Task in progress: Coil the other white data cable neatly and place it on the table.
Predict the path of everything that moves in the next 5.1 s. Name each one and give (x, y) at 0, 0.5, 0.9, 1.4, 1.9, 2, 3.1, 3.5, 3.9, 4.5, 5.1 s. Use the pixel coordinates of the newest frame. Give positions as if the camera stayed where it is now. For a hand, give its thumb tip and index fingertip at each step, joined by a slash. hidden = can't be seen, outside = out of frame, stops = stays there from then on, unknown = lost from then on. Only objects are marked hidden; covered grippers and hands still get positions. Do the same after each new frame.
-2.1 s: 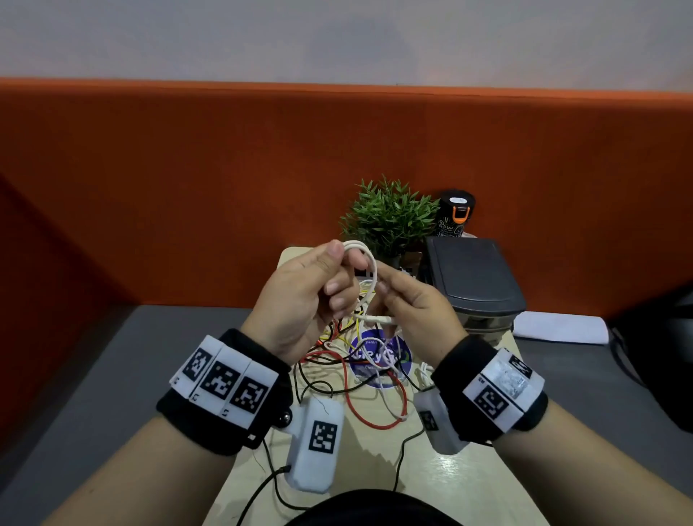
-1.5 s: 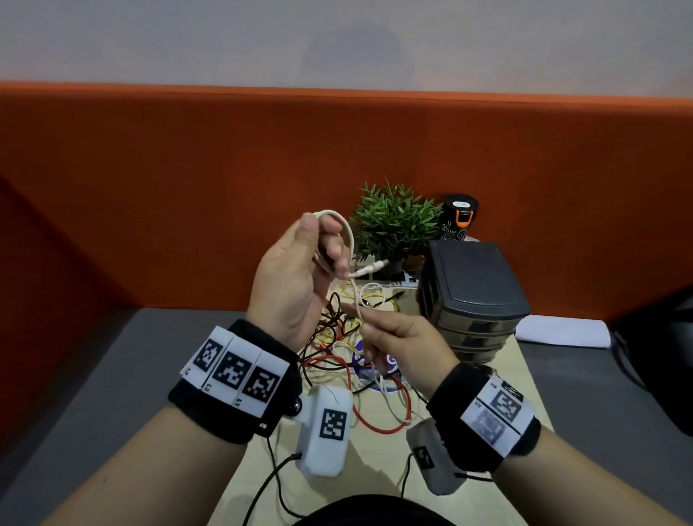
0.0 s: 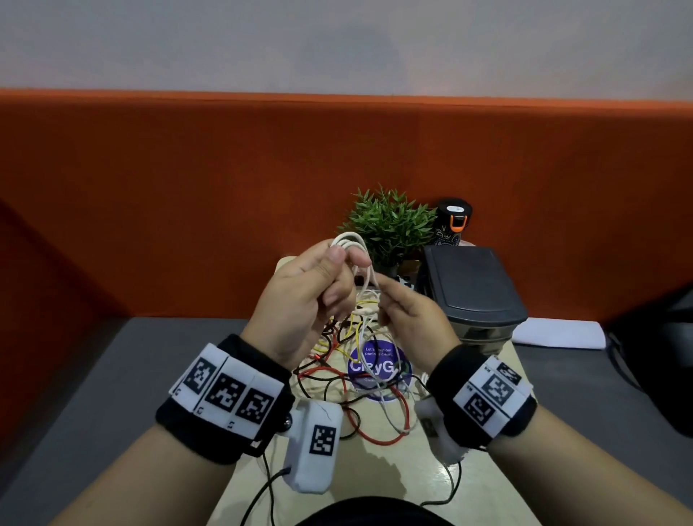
off-white data cable: (361, 256) (348, 250) (333, 239) (367, 300) (369, 274) (368, 279) (372, 309) (383, 302) (377, 294) stops
left hand: (341, 246)/(367, 267) (317, 230)/(346, 243) (338, 242)/(356, 254) (388, 306)/(372, 323) (351, 262)/(370, 283) (345, 259)/(363, 278) (390, 325)/(374, 334) (383, 298)/(384, 327) (366, 285)/(372, 314) (373, 286)/(388, 303) (356, 265)/(362, 286)
right hand: (381, 295)/(359, 269) (364, 325)/(343, 312) (367, 318)/(348, 328) (386, 283)/(378, 288) (373, 305)/(368, 322) (375, 311)/(360, 324) (398, 288)/(383, 290) (388, 281)/(375, 276) (369, 318)/(352, 300) (377, 311)/(372, 303) (376, 317)/(379, 283)

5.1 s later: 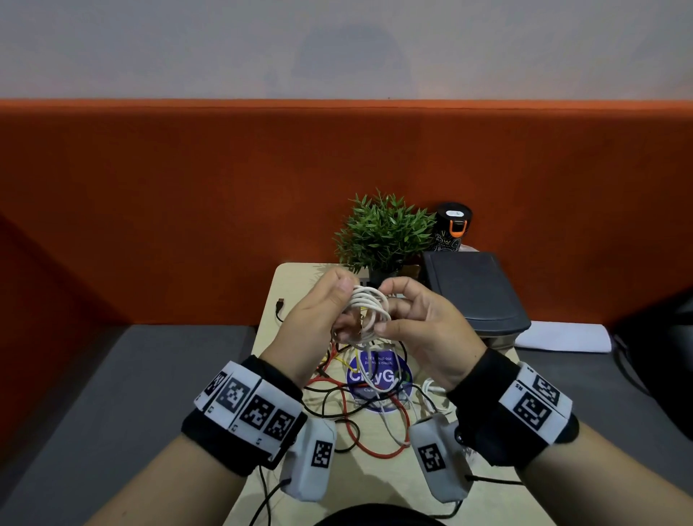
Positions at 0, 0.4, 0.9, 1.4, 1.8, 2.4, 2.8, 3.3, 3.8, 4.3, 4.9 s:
off-white data cable: (369, 305) (379, 315) (371, 289) (379, 304) (360, 306) (334, 279) (378, 284) (354, 275) (369, 288) (375, 293) (375, 294)
left hand: (350, 279)/(357, 300) (366, 279)/(368, 299) (353, 260)/(361, 276) (369, 271)/(386, 282) (358, 285)/(371, 291) (311, 247)/(332, 254) (357, 255)/(378, 262) (327, 242)/(349, 243) (343, 252)/(365, 256) (360, 258)/(381, 267) (359, 263)/(378, 268)
right hand: (372, 332)/(374, 296) (395, 339)/(367, 293) (367, 306)/(377, 322) (397, 316)/(404, 333) (404, 302)/(401, 326) (381, 329)/(374, 328) (385, 292)/(371, 301) (384, 294)/(376, 296) (368, 311)/(357, 306) (372, 313)/(360, 297) (386, 308)/(367, 287)

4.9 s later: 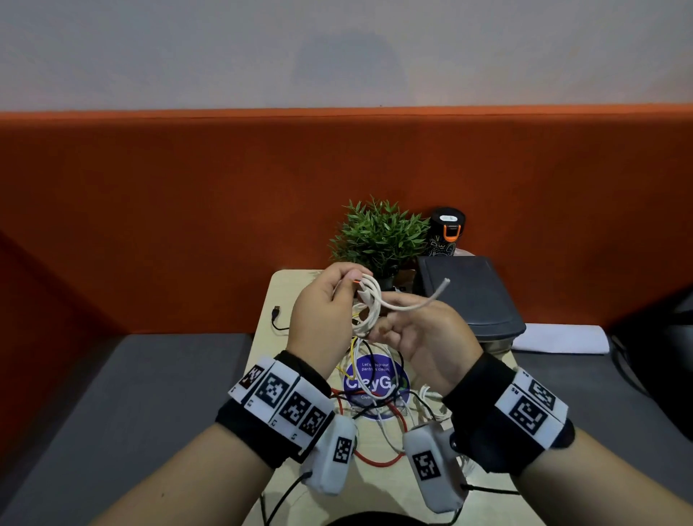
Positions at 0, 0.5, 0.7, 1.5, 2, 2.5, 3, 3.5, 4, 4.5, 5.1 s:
off-white data cable: (368, 302) (372, 290) (372, 290) (374, 308) (367, 298) (366, 301) (384, 288) (380, 294) (370, 293) (387, 297) (371, 310)
left hand: (351, 271)/(371, 276) (356, 263)/(372, 269) (357, 263)/(378, 259) (375, 287)/(386, 270) (373, 277)/(377, 258) (369, 283)/(379, 265) (383, 274)/(397, 253) (377, 278)/(388, 257) (374, 276)/(381, 254) (383, 291)/(392, 267) (365, 284)/(370, 264)
right hand: (379, 316)/(360, 295) (396, 287)/(379, 281) (394, 281)/(380, 279) (392, 275)/(401, 274) (377, 297)/(375, 275) (379, 304)/(371, 275) (390, 305)/(382, 253) (381, 295)/(377, 274) (382, 289)/(367, 268) (370, 306)/(369, 290) (375, 342)/(356, 286)

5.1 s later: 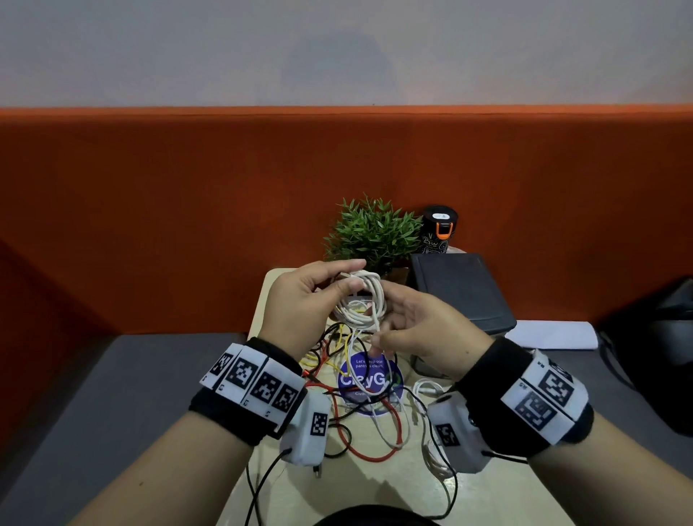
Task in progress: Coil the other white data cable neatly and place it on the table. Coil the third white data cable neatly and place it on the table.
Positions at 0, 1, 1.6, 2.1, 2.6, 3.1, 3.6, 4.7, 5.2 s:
off-white data cable: (363, 300) (446, 395) (487, 437) (454, 437) (456, 448) stops
white data cable: (356, 375) (356, 375) (356, 375) (359, 356) (388, 333) (349, 282) (351, 284) (347, 249) (355, 369)
left hand: (358, 280)/(363, 260) (354, 380)/(364, 361) (362, 389)/(366, 365) (344, 373)/(344, 370) (347, 368)/(336, 354) (296, 312)/(291, 313) (317, 282)/(321, 276) (236, 236)/(246, 236) (288, 286)/(296, 289)
right hand: (369, 337)/(350, 282) (464, 396)/(465, 395) (508, 461)/(511, 444) (476, 441)/(476, 439) (391, 359)/(398, 330) (386, 292)/(388, 298) (395, 273)/(392, 292) (464, 251)/(448, 226) (446, 292)/(420, 237)

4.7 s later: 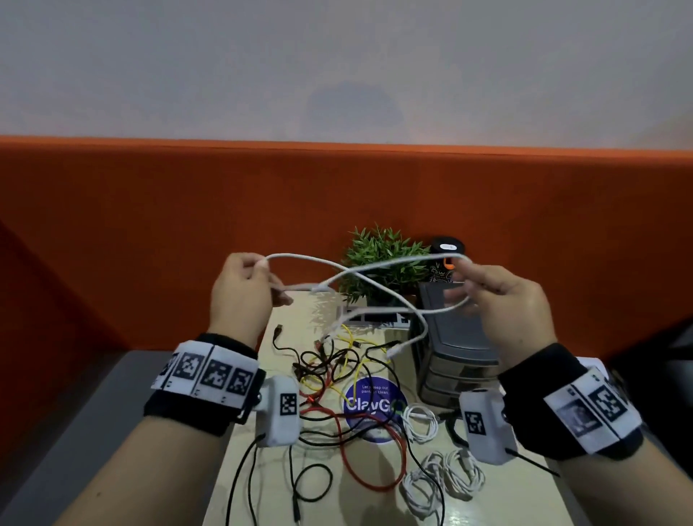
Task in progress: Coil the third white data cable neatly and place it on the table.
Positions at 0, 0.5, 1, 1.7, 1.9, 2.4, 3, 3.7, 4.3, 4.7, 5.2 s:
white data cable: (368, 277) (371, 389) (396, 295) (419, 276) (399, 275) (359, 294) (388, 309) (363, 280) (375, 323) (375, 304) (337, 278)
left hand: (259, 259)/(268, 260) (303, 307)/(310, 310) (374, 292)/(394, 291) (371, 283)/(401, 284) (371, 281)/(397, 254) (369, 287)/(384, 256) (381, 308)/(388, 338) (362, 273)/(387, 264) (383, 329)/(366, 344) (374, 299)/(382, 318) (339, 272)/(356, 276)
right hand: (469, 281)/(455, 258) (452, 319)/(428, 266) (431, 342)/(421, 341) (428, 280)/(427, 278) (400, 297)/(390, 305) (369, 333)/(350, 319) (389, 301)/(401, 290) (362, 344)/(354, 307) (394, 321)/(389, 317) (386, 326)/(367, 310) (357, 377)/(348, 349)

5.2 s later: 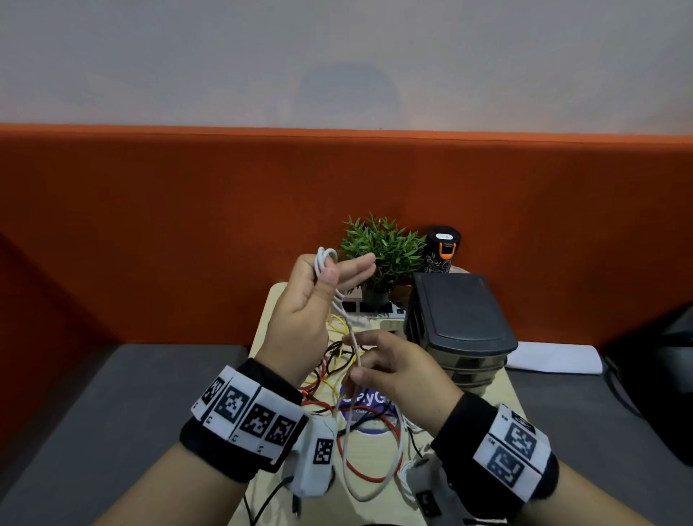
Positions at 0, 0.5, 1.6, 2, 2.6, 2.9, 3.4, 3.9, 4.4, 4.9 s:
white data cable: (328, 271) (356, 301) (349, 316) (357, 289) (348, 302) (367, 334) (376, 336) (370, 327) (370, 338) (370, 337)
left hand: (330, 264)/(348, 268) (366, 309)/(359, 319) (336, 296)/(332, 326) (345, 279)/(363, 292) (352, 309)/(359, 313) (379, 346)/(363, 353) (370, 327)/(367, 353) (376, 331)/(377, 348) (363, 343)/(365, 334) (358, 331)/(370, 316)
right hand: (350, 372)/(341, 343) (367, 343)/(351, 336) (381, 299)/(358, 258) (366, 325)/(344, 318) (368, 341)/(360, 338) (388, 322)/(376, 316) (396, 335)/(359, 307) (374, 337)/(360, 343) (372, 331)/(357, 333) (372, 335)/(372, 317)

